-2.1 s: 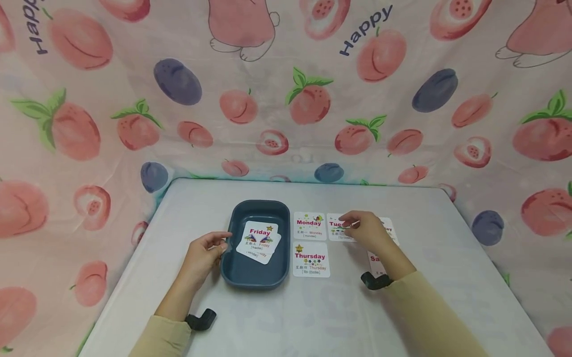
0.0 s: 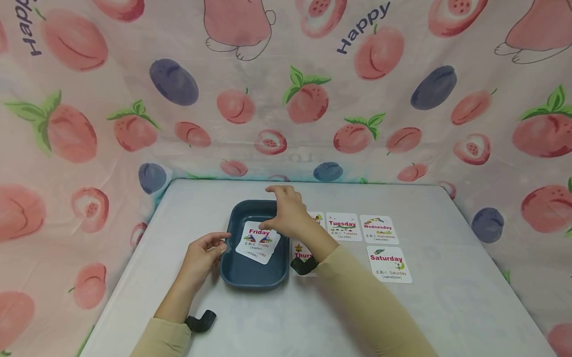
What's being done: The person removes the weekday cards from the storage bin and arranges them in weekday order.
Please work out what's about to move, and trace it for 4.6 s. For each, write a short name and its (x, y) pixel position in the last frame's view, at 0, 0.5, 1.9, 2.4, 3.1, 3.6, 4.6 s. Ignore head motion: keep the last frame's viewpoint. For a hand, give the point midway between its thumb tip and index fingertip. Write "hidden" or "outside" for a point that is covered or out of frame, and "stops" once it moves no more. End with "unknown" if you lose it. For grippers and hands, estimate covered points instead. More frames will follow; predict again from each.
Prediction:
right hand: (264, 206) (252, 211) (255, 228) (254, 232) (253, 232) (253, 228) (254, 223)

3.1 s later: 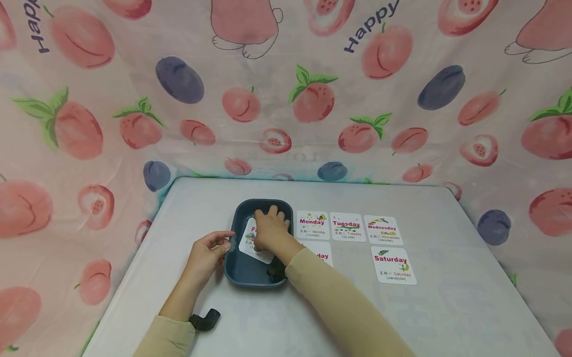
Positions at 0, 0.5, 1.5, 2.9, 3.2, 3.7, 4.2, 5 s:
Friday card: (260, 235) (260, 234) (256, 235) (263, 233) (271, 233) (290, 235) (313, 244) (347, 257)
right hand: (257, 231) (256, 227) (258, 222) (270, 217) (278, 216) (297, 218) (322, 227) (352, 241)

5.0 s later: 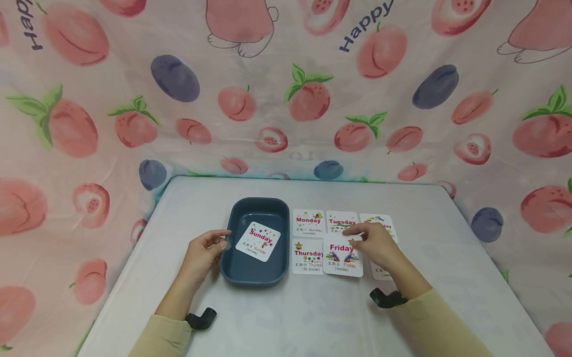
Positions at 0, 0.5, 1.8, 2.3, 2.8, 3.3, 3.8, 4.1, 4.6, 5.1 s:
right hand: (348, 239) (353, 243) (353, 243) (356, 241) (355, 229) (335, 224) (314, 226) (304, 222) (286, 216) (266, 215)

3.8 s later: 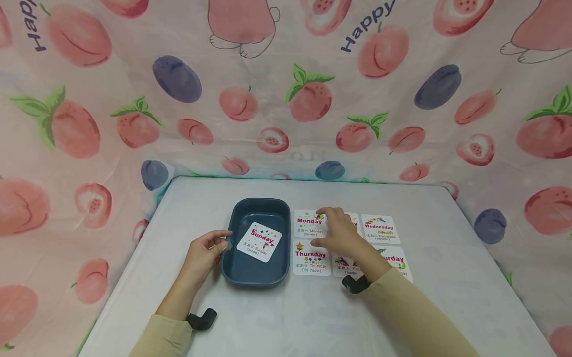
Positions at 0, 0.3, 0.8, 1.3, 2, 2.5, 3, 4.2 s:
right hand: (316, 226) (306, 223) (287, 217) (267, 215) (251, 219) (251, 227) (256, 232) (254, 231)

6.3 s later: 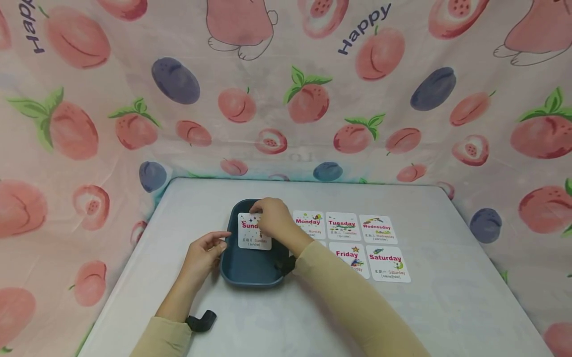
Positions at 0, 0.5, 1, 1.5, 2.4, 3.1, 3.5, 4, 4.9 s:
Sunday card: (255, 231) (257, 231) (263, 231) (272, 233) (294, 258) (310, 283) (311, 294) (310, 298) (311, 302)
right hand: (258, 217) (265, 215) (271, 214) (281, 217) (303, 240) (318, 264) (318, 275) (317, 281) (318, 284)

